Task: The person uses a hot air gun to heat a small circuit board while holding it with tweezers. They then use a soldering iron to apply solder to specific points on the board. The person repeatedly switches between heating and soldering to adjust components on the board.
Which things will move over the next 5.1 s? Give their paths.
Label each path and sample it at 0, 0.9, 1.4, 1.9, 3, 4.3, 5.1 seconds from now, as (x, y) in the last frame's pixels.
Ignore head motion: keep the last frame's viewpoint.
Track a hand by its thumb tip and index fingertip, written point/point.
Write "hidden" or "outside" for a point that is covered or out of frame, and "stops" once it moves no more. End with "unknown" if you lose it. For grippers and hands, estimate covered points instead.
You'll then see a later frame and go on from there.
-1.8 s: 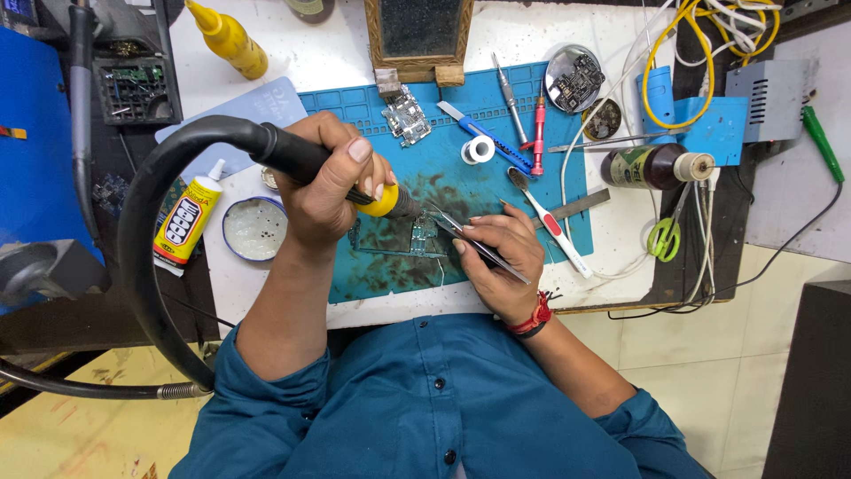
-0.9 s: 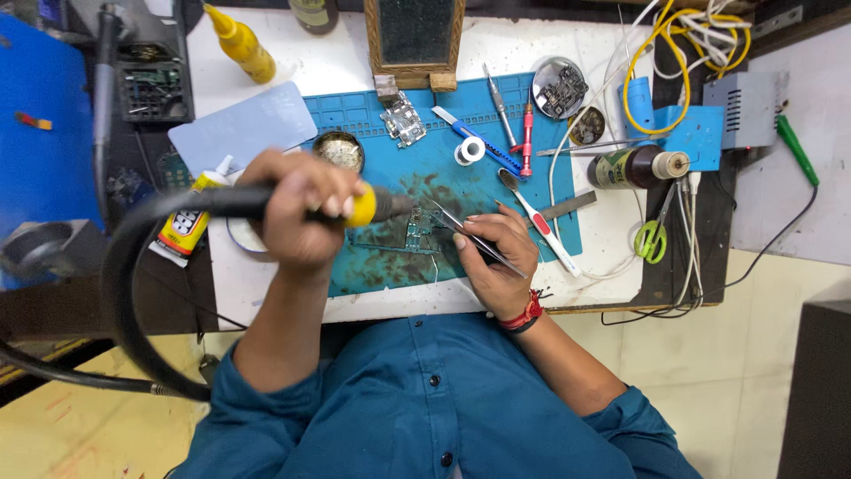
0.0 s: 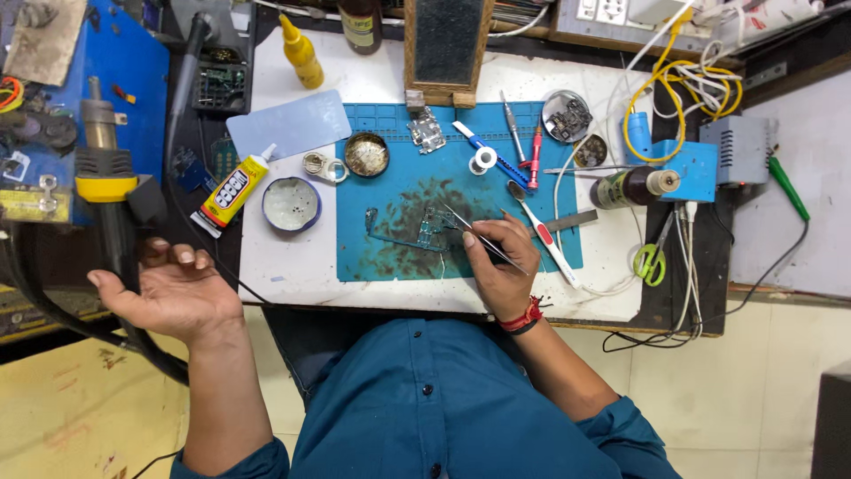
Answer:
black and yellow hot air gun: (108, 194) (121, 212) stops
metal tweezers: (484, 241) (497, 256) (482, 260) (484, 272) (475, 278) (472, 275) (496, 233)
round blue tin of white paste: (290, 205) (290, 205) (290, 201) (365, 241) (411, 258) (411, 259) (312, 215)
left hand: (84, 285)/(145, 247) (328, 233)/(261, 193) (319, 216)/(266, 192) (389, 267)/(335, 216) (432, 283)/(393, 238) (433, 283)/(393, 239) (341, 232)/(277, 199)
right hand: (468, 237)/(475, 228) (480, 255)/(489, 242) (468, 265)/(476, 245) (466, 271)/(471, 255) (454, 269)/(458, 261) (453, 270)/(457, 260) (475, 231)/(480, 221)

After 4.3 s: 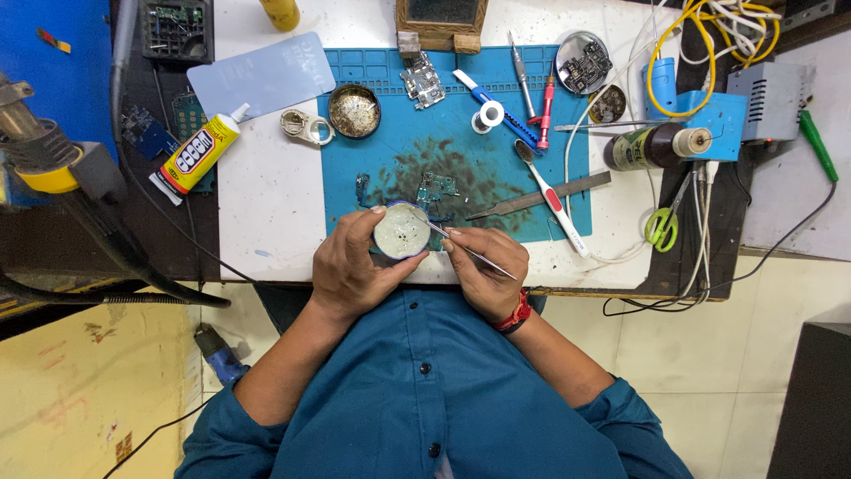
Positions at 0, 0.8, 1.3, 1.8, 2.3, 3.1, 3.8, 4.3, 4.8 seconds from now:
metal tweezers: (468, 249) (495, 202) (486, 205) stops
round blue tin of white paste: (400, 232) (287, 181) (282, 176) stops
left hand: (425, 256)/(381, 210) (322, 201)/(243, 163) (423, 233)/(404, 202) (432, 227)/(412, 188) stops
right hand: (447, 243)/(451, 232) (472, 200)/(477, 188) (465, 201)/(469, 188) stops

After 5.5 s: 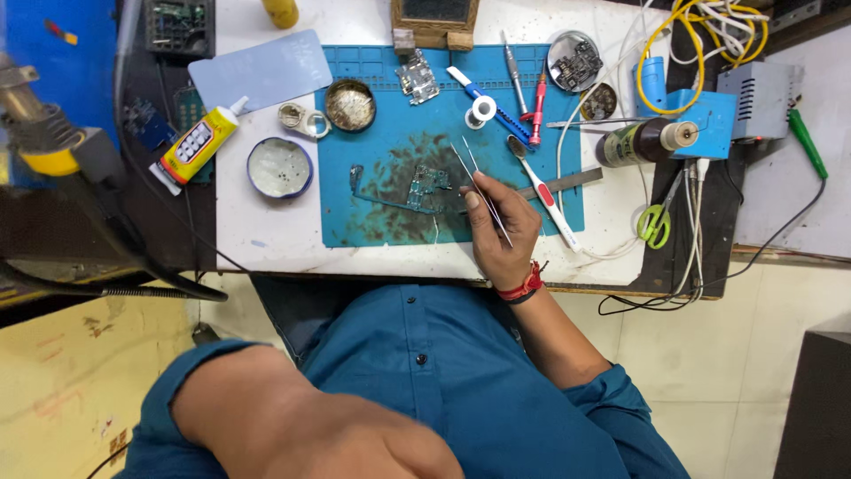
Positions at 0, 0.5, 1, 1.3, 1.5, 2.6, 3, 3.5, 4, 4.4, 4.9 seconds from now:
metal tweezers: (484, 194) (467, 245) (475, 276) (348, 217) (344, 199) (348, 211) (368, 202) stops
green soldering iron: (803, 138) (803, 138) (803, 138) (803, 138) (802, 136) (453, 178) (477, 201) (489, 238) stops
left hand: (411, 425)/(425, 383) (444, 458)/(463, 436) (451, 265)/(466, 244) (387, 229)/(386, 214) (375, 208)/(372, 192) (378, 209)/(371, 195) (398, 201)/(393, 187) stops
right hand: (471, 197)/(476, 175) (459, 249)/(467, 227) (462, 274)/(475, 262) (803, 194)/(775, 187) outside/(806, 151) (427, 223)/(437, 178) (462, 226)/(475, 180) (469, 225)/(475, 216) (461, 223)/(467, 217) stops

